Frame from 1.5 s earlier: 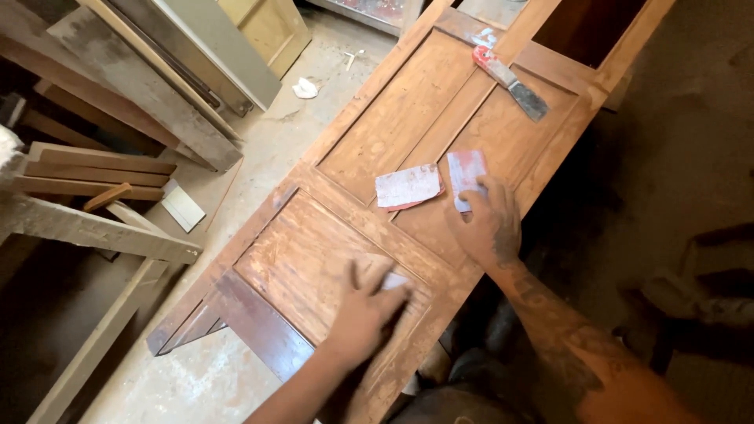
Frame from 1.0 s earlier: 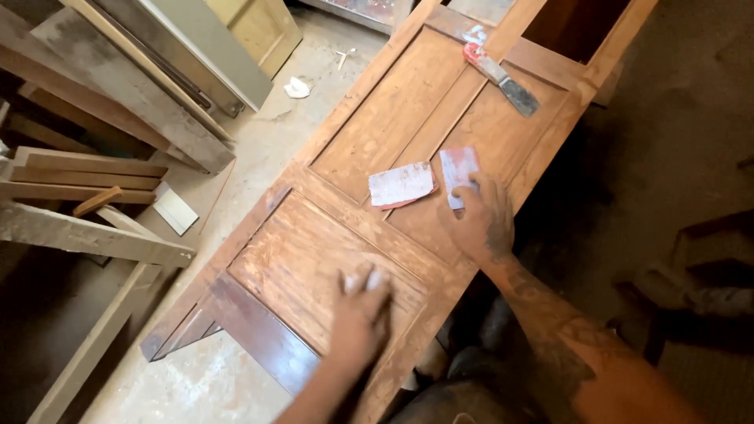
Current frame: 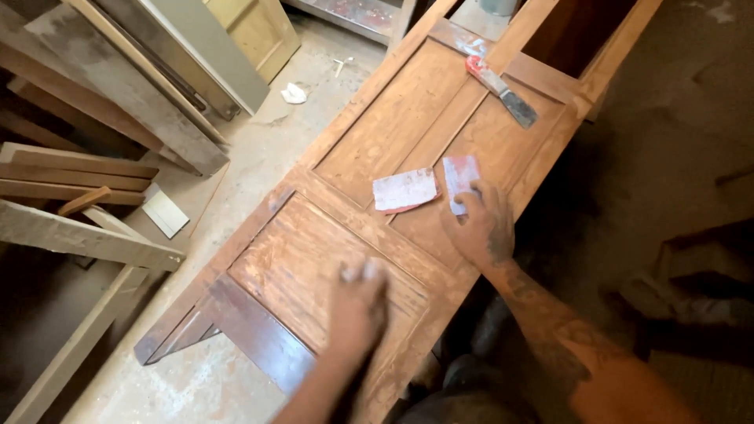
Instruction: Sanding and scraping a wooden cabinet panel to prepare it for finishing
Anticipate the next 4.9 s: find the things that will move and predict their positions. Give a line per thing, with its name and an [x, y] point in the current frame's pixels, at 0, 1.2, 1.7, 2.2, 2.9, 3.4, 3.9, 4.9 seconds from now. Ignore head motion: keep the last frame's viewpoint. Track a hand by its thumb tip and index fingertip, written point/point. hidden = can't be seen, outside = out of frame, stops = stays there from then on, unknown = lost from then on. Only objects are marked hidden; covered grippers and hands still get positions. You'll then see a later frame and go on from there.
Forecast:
red-handled metal scraper: [501, 91] [501, 91] [500, 100] [478, 86] [438, 303] [437, 298] [434, 289] [400, 264]
small folded sandpaper wad: [360, 272] [286, 238] stops
left hand: [381, 298]/[389, 292] [414, 348]/[410, 332] [424, 322]/[416, 309] outside outside [294, 423]/outside [293, 421]/outside outside
right hand: [448, 213]/[458, 206] [454, 217]/[459, 205] [519, 136]/[532, 147] [515, 142]/[489, 139] [431, 321]/[426, 317] [430, 301]/[441, 301] [429, 292]/[429, 304] [408, 245]/[413, 248]

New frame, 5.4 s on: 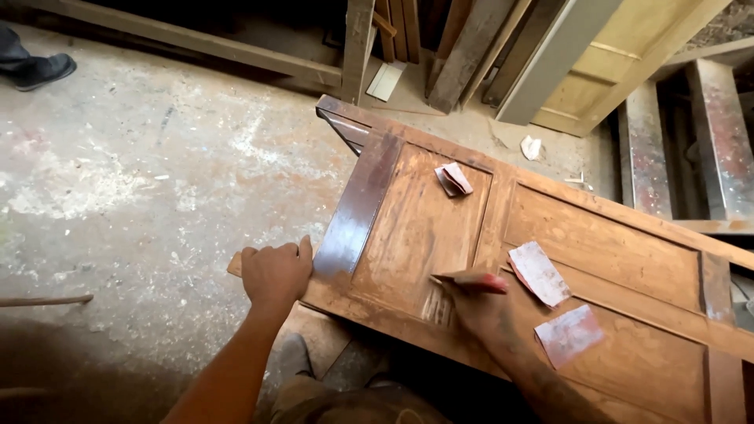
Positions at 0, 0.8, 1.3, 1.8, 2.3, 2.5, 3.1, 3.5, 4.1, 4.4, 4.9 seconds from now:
red-handled metal scraper: [471, 281] [487, 306] [485, 302] [484, 296] [484, 286] [463, 361] [486, 324] [460, 361] [453, 307] [452, 327] [450, 341]
left hand: [303, 240]/[290, 273] [301, 240]/[294, 275] [305, 239]/[297, 268] [299, 238]/[292, 264] [306, 243]/[297, 263] [300, 241]/[294, 267] [303, 241]/[294, 271] [302, 242]/[297, 269] [308, 242]/[298, 258] [307, 244]/[297, 260] [302, 241]/[295, 264]
right hand: [439, 287]/[446, 303] [448, 312]/[453, 304] [446, 309]/[449, 301] [453, 304]/[451, 292] [448, 288]/[467, 292] [447, 338]/[444, 334] [456, 327]/[460, 311] [446, 341]/[440, 323] [430, 303]/[429, 311] [410, 310]/[449, 310] [438, 322]/[432, 318]

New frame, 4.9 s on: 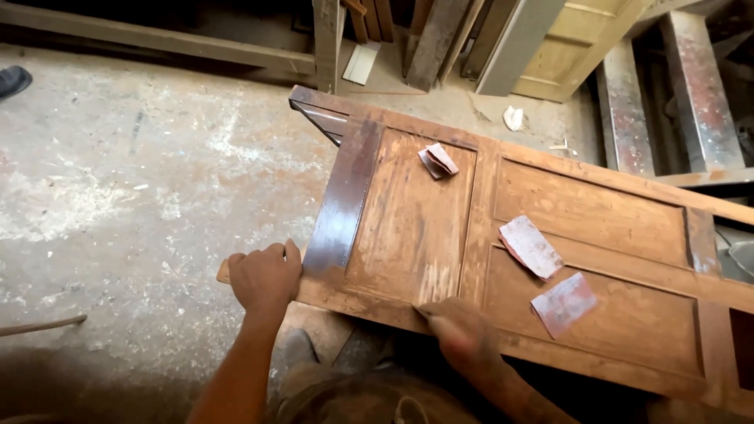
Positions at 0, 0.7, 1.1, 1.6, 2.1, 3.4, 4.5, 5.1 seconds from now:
red-handled metal scraper: [443, 330] [465, 272] [456, 286] [657, 248] [643, 255] stops
large folded whitish sandpaper: [530, 246] [530, 246] [530, 246] [530, 246] [521, 238] [432, 298] [421, 295] [420, 295]
left hand: [287, 243]/[283, 267] [288, 242]/[284, 270] [288, 244]/[282, 267] [370, 274]/[368, 273] [433, 351]/[431, 331] [300, 232]/[294, 255] stops
right hand: [431, 311]/[424, 307] [447, 279]/[446, 278] [443, 292]/[441, 291] [609, 282]/[608, 279] [497, 247]/[524, 232] [420, 289]/[440, 294] [429, 294]/[419, 294] [428, 294]/[421, 297]

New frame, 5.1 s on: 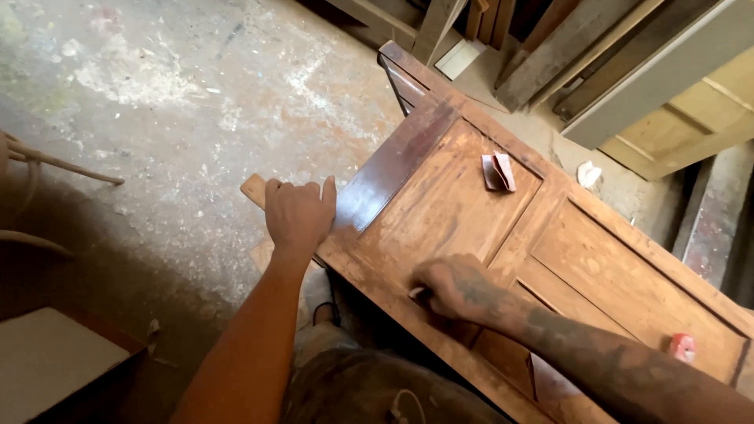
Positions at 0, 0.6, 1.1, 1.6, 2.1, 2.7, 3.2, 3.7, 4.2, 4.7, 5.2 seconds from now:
large folded whitish sandpaper: [419, 293] [443, 308] [445, 283] [450, 285] [440, 264] [442, 264] [450, 251] [553, 333] [520, 349] [482, 235] [513, 233]
left hand: [332, 181]/[314, 207] [333, 182]/[314, 205] [334, 181]/[314, 204] [335, 181]/[315, 206] [333, 182]/[315, 207] [331, 180]/[314, 213] [333, 179]/[316, 210] [443, 308]/[442, 296] [445, 300]/[444, 295] [464, 259]/[468, 259] [471, 268]/[479, 271]
right hand: [427, 298]/[418, 298] [430, 312]/[439, 303] [446, 274]/[442, 276] [448, 275]/[449, 268] [440, 276]/[437, 266] [428, 270]/[439, 272] [444, 257]/[452, 260] [545, 316]/[540, 313] [515, 339]/[508, 333] [424, 321]/[445, 307] [537, 351]/[553, 352]

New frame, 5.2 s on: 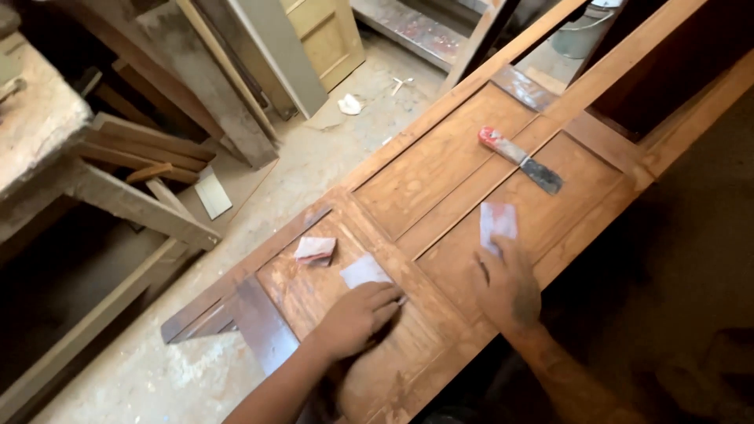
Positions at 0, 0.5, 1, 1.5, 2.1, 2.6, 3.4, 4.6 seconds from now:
small folded sandpaper wad: [315, 250] [308, 244] [281, 235] stops
large folded whitish sandpaper: [368, 277] [349, 249] [337, 242] [350, 248] [350, 246] [354, 257] [383, 281] [396, 301]
left hand: [394, 312]/[400, 300] [365, 288]/[376, 281] [355, 283]/[368, 272] [373, 281]/[389, 280] [360, 294]/[386, 286] [361, 292]/[389, 280] [398, 315]/[416, 314] [407, 331]/[424, 336]

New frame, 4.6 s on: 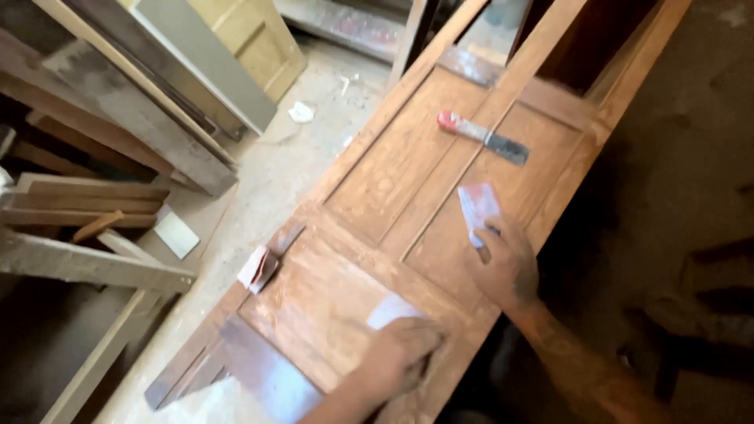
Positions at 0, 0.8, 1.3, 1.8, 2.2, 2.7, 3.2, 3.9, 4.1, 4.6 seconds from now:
large folded whitish sandpaper: [395, 314] [393, 321] [401, 329] [384, 360] [398, 326] [368, 362] [402, 348] [399, 351] [375, 384] [393, 361]
left hand: [413, 344]/[432, 344] [419, 353]/[437, 347] [439, 360]/[446, 355] [427, 404]/[429, 389] [425, 371]/[440, 349] [406, 397]/[418, 361] [432, 373]/[442, 345] [435, 374]/[438, 345] [423, 415]/[424, 376] [433, 382]/[432, 359]

